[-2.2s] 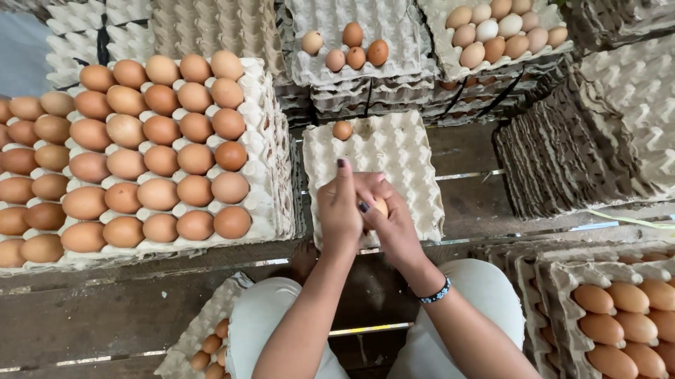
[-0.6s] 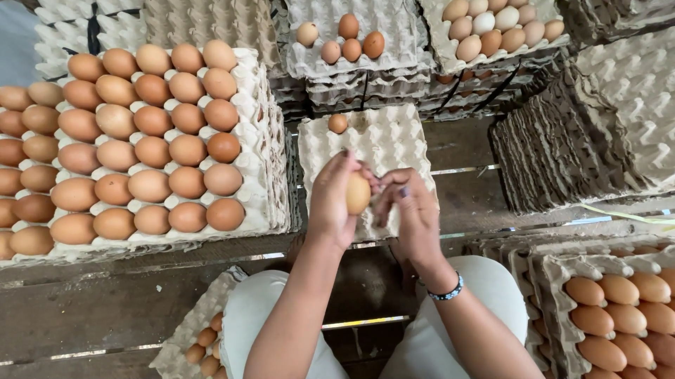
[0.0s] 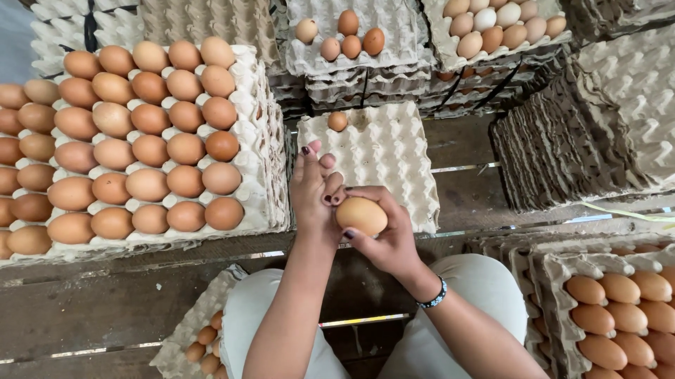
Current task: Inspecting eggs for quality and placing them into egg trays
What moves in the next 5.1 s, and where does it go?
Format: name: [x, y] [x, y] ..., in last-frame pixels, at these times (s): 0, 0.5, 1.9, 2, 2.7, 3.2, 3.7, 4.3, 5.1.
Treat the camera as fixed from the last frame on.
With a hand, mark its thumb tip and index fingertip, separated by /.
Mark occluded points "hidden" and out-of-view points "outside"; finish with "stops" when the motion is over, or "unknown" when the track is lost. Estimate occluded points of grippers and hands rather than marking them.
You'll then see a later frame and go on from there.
light tan egg: [362, 216] [380, 189] [359, 197] [364, 198] [355, 200] [354, 208] [359, 206] [373, 190] [385, 193]
left hand: [302, 147]/[315, 151] [394, 172]/[400, 161] [336, 172]/[347, 158] [346, 177]/[355, 163] [313, 166]/[337, 193] [276, 162]/[309, 181] [307, 169]/[335, 145] [354, 175]/[361, 141] [384, 215]/[403, 161]
right hand: [342, 229]/[350, 191] [419, 173]/[384, 176] [359, 184]/[345, 183] [375, 174]/[355, 189] [399, 167]/[381, 164] [338, 220]/[352, 191] [348, 206]/[350, 195] [387, 178]/[375, 170] [401, 172]/[376, 176]

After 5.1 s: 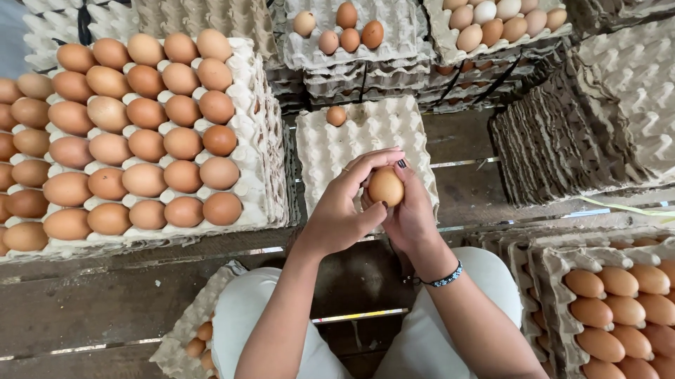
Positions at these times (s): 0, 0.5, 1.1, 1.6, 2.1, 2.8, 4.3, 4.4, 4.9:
left hand: [385, 209]/[404, 154] [386, 210]/[400, 156] [389, 209]/[404, 154] [390, 179]/[403, 164] [399, 198]/[400, 165] [384, 202]/[389, 169] [391, 206]/[388, 173] [388, 203]/[389, 170] [397, 207]/[396, 174]
right hand: [402, 166]/[376, 170] [395, 164]/[377, 166] [399, 165]/[383, 168] [408, 166]/[384, 162] [406, 162]/[388, 165] [383, 185]/[372, 164] [381, 199]/[370, 163] [378, 195]/[369, 165] [402, 166]/[376, 178]

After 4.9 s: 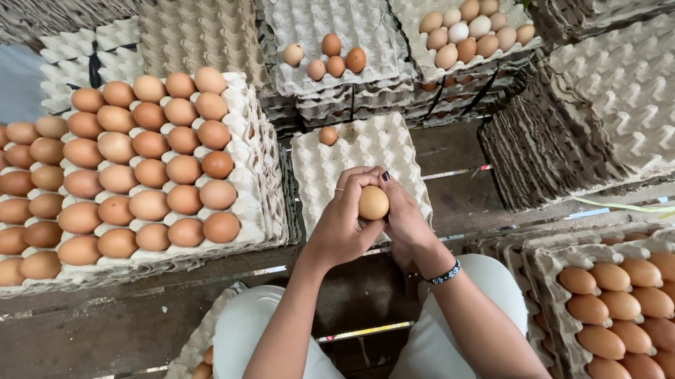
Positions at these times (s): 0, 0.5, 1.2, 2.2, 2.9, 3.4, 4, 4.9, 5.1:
light tan egg: [372, 202] [363, 213] [381, 197] [378, 223] [344, 202] [363, 214] [350, 223] [386, 190] [401, 200]
left hand: [384, 217]/[381, 185] [350, 180]/[370, 202] [372, 188]/[386, 181] [388, 198]/[392, 207] [315, 186]/[324, 185] [284, 178]/[308, 206] [307, 174]/[336, 165] [347, 168]/[364, 165] [352, 167]/[363, 162]
right hand: [389, 178]/[366, 191] [361, 203]/[347, 197] [394, 166]/[375, 189] [424, 160]/[412, 157] [334, 214]/[345, 185] [368, 198]/[363, 196] [341, 221]/[334, 214] [404, 167]/[383, 166] [391, 198]/[393, 181]

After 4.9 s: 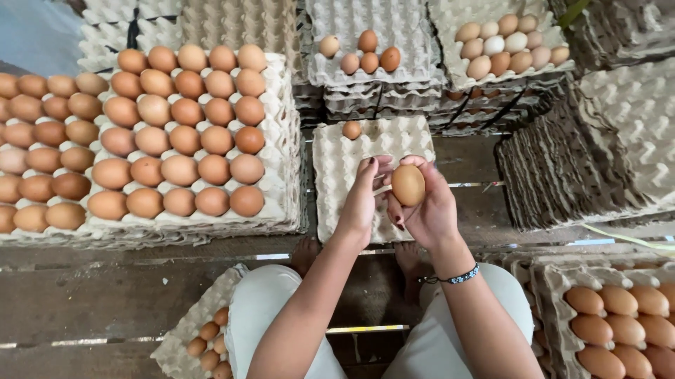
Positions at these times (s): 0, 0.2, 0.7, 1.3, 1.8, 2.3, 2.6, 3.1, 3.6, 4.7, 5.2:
light tan egg: [408, 184] [422, 195] [536, 228] outside outside outside hidden hidden hidden hidden hidden
orange-brown egg: [351, 130] [351, 130] [351, 130] [351, 130] [351, 130] [351, 130] [351, 130] [351, 130] hidden [390, 170] [390, 171]
left hand: [373, 158]/[388, 158] [379, 158]/[389, 154] [381, 170]/[388, 165] [392, 213]/[396, 209] [404, 224]/[412, 217] [318, 139]/[326, 177] [260, 129]/[254, 125] [225, 116]/[218, 119] [260, 125]/[254, 127] [375, 141]/[399, 144] [380, 151]/[397, 147]
right hand: [429, 163]/[408, 161] [413, 191]/[415, 176] [579, 229]/[551, 205] outside outside [541, 192]/[540, 191] [388, 177]/[389, 169] [352, 148]/[345, 125] [348, 120]/[347, 121] [413, 177]/[392, 166] [416, 179]/[393, 164]

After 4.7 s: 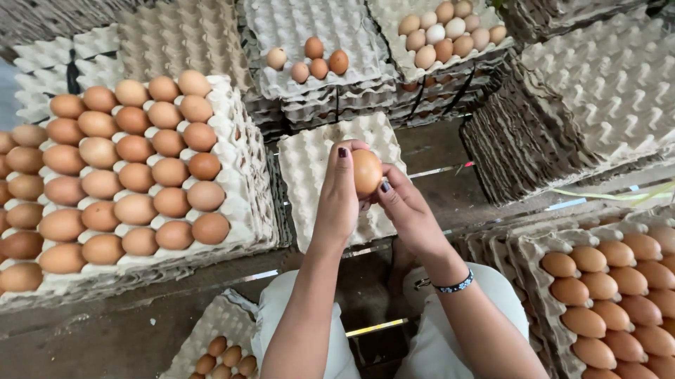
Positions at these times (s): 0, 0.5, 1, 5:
left hand: [339, 149]/[364, 148] [346, 159]/[362, 152] [347, 156]/[357, 130] unknown
right hand: [381, 179]/[360, 171] [384, 181]/[361, 168] [351, 182]/[342, 157] [362, 161]/[346, 158]

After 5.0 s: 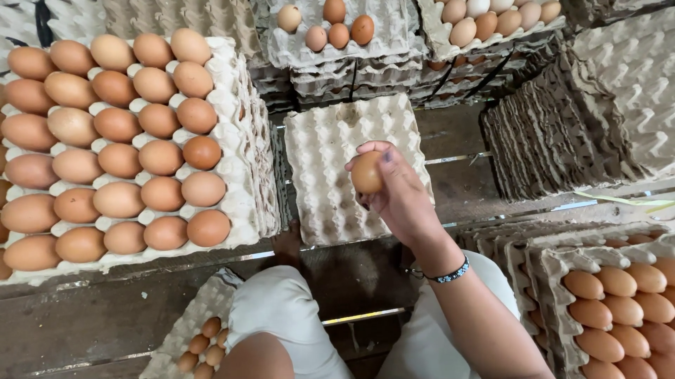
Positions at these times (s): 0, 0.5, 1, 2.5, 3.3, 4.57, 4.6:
orange-brown egg: [368, 172] [380, 179] [384, 161] [378, 189] [358, 173] [363, 181] [363, 181]
right hand: [383, 159]/[363, 152] [392, 152]/[374, 158] [371, 173]/[384, 143] [445, 144]/[424, 141] [358, 195]/[368, 139] [367, 190]/[369, 167] [367, 190]/[369, 168]

